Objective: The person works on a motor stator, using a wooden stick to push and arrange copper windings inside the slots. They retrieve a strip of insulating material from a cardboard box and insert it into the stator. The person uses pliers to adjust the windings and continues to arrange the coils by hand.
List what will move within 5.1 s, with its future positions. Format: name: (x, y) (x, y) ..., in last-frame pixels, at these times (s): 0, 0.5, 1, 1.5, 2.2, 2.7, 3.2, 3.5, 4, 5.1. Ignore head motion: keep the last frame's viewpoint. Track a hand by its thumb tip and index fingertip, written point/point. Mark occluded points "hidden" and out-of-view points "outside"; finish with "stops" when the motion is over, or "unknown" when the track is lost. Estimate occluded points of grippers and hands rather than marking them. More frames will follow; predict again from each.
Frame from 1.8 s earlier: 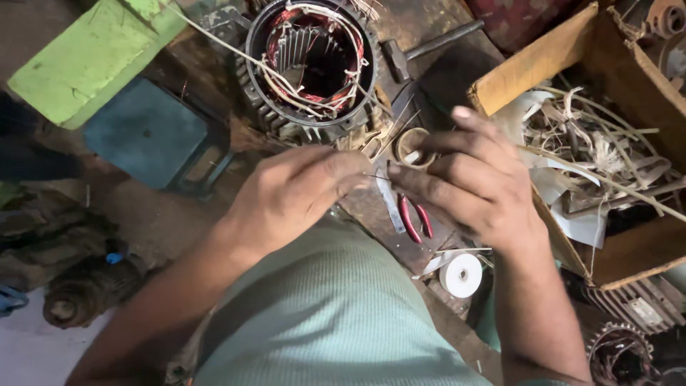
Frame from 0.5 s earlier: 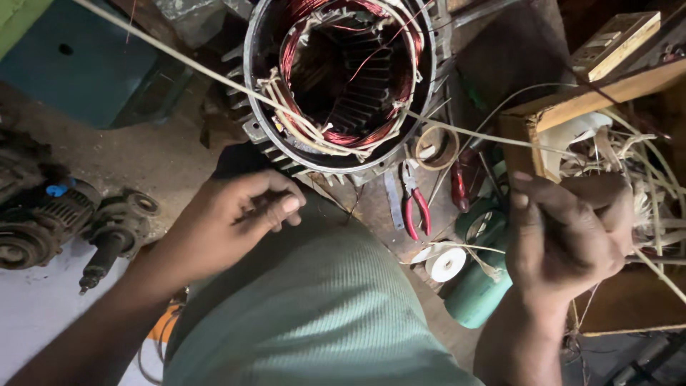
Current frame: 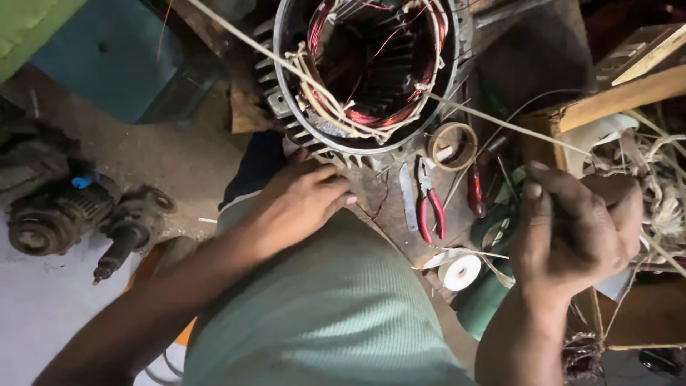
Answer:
left hand: (349, 203)/(344, 190) (338, 188)/(334, 169) (374, 199)/(372, 182) (403, 188)/(406, 176) (410, 190)/(405, 181) (404, 184)/(407, 190) (382, 179)/(393, 182) (370, 201)/(358, 185) (361, 252)/(358, 232) (405, 113)/(416, 102)
right hand: (534, 183)/(541, 172) (538, 181)/(546, 170) (516, 197)/(515, 193) (492, 178)/(483, 163) (496, 155)/(484, 132) (438, 148)/(417, 117) (396, 180)/(397, 171) (406, 200)/(403, 191) (396, 176)/(405, 156) (438, 247)/(437, 251)

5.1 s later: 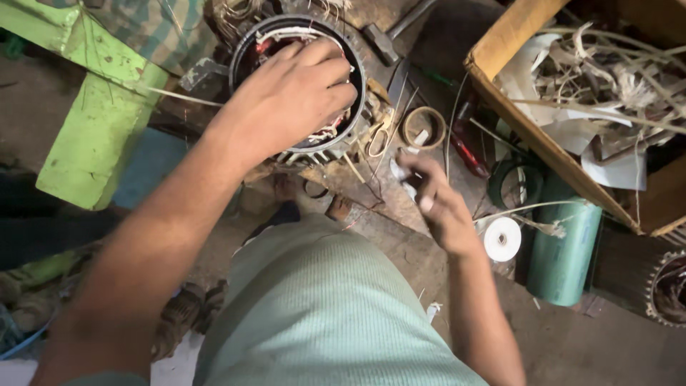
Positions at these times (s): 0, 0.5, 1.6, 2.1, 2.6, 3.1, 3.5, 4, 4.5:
left hand: (331, 112)/(335, 102) (328, 115)/(331, 108) (349, 113)/(346, 89) (325, 104)/(309, 87) (226, 136)/(246, 107) (335, 212)/(319, 202) (300, 187)/(283, 184) (300, 178)/(283, 166) (294, 164)/(290, 151)
right hand: (417, 203)/(424, 210) (421, 200)/(421, 211) (422, 231)/(419, 241) (475, 204)/(468, 210) (451, 233)/(457, 224) (381, 217)/(380, 203) (359, 185)/(360, 177) (355, 182)/(361, 176) (383, 172)/(384, 163)

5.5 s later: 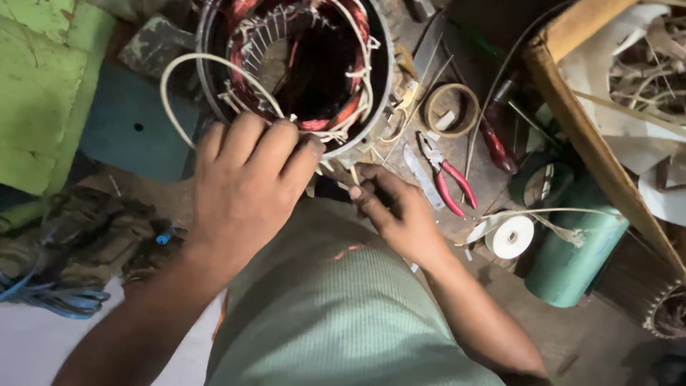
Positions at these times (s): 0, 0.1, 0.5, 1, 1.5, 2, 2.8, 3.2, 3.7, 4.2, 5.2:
motor stator with copper windings: (295, 64) (295, 64) (295, 64) (295, 64) (295, 64) (295, 64) (295, 64) (295, 64) (295, 64) (295, 64) (320, 78)
left hand: (302, 164)/(309, 144) (304, 163)/(310, 144) (297, 151)/(303, 140) (312, 142)/(320, 130) (312, 135)/(323, 122) (309, 144)/(304, 128) (319, 131)/(311, 117) (287, 135)/(307, 123) (284, 122)/(298, 115) (277, 135)/(269, 120) (264, 138)/(216, 75)
right hand: (355, 193)/(357, 177) (352, 191)/(353, 176) (356, 190)/(359, 183) (358, 163)/(352, 152) (353, 152)/(365, 151) (440, 199)/(448, 199) (439, 218)/(441, 229) (469, 262)/(465, 270) (487, 171)/(489, 172) (381, 130)/(381, 111) (427, 40)/(408, 16)

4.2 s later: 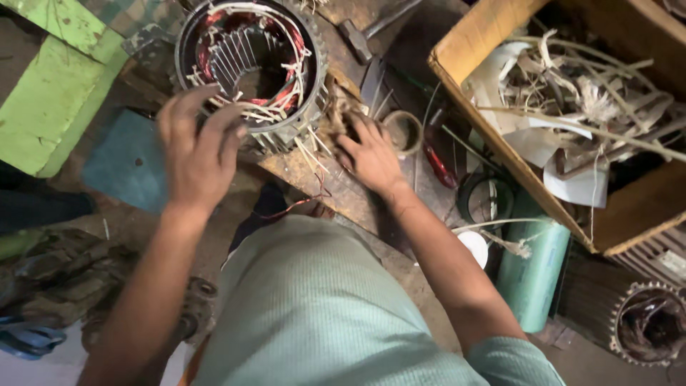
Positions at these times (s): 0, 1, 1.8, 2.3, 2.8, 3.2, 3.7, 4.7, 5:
motor stator with copper windings: (253, 69) (265, 79) (277, 70) stops
left hand: (238, 127)/(230, 109) (226, 126)/(199, 87) (234, 27)/outside (340, 18)/outside unknown
right hand: (338, 152)/(338, 135) (354, 67)/(343, 54) (351, 148)/(374, 131) (342, 59)/(348, 54) (376, 39)/(371, 49) (389, 127)/(380, 105) (341, 101)/(348, 94) (333, 115)/(359, 85) (334, 113)/(357, 88)

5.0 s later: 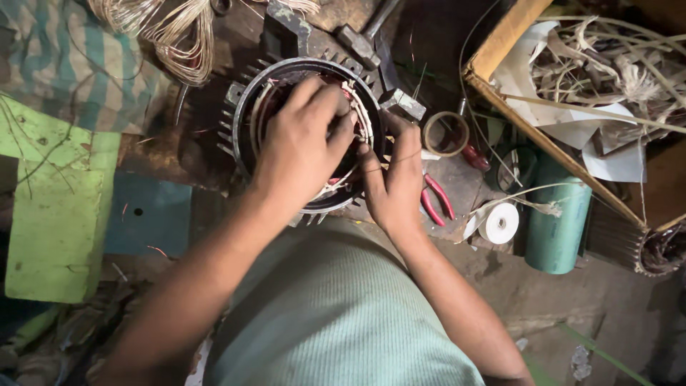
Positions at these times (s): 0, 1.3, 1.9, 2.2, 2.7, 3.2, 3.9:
left hand: (356, 115)/(345, 106) (341, 127)/(367, 122) (365, 127)/(366, 121) (359, 125)/(363, 122) (352, 137)/(360, 121) (375, 75)/(360, 71) (331, 177)/(319, 177)
right hand: (366, 150)/(385, 118) (371, 171)/(372, 161) (398, 132)/(404, 133) (401, 120)/(408, 126) (397, 125)/(389, 138) (396, 124)/(392, 141) (360, 119)/(370, 118)

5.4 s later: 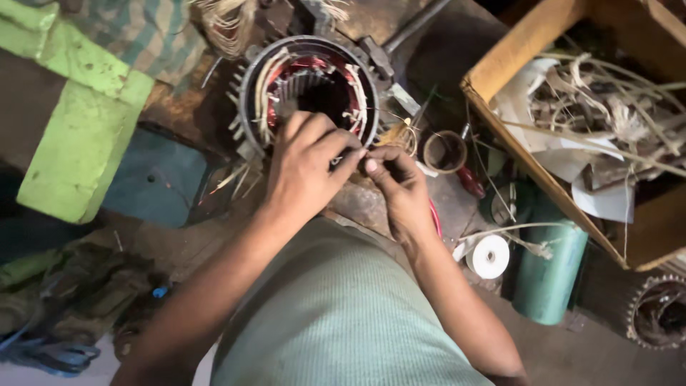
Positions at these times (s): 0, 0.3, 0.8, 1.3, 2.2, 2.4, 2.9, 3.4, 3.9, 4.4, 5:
brass-handled scissors: (413, 129) (413, 129) (413, 129) (413, 129) (413, 129) (413, 129) (413, 129) (413, 129) (417, 114) (425, 192) (452, 232)
short cream insulating sleeve: hidden hidden hidden hidden (477, 186) (370, 198) (358, 213) (346, 231) (377, 227) (430, 168) (463, 199)
left hand: (358, 153)/(352, 145) (344, 181)/(332, 169) (305, 197)/(290, 182) (296, 198)/(288, 187) (312, 199)/(315, 183) (317, 202)/(323, 187) (311, 218)/(329, 201) (317, 236)/(316, 225) (356, 234)/(351, 226) (431, 171)/(426, 163) (478, 201)/(478, 192)
right hand: (368, 164)/(368, 157) (379, 179)/(382, 170) (488, 209)/(494, 203) (474, 203)/(483, 191) (470, 204)/(476, 198) (402, 219)/(404, 212) (345, 212)/(357, 202) (427, 144)/(435, 138) (396, 142)/(417, 145) (421, 193)/(411, 197) (443, 263)/(435, 270)

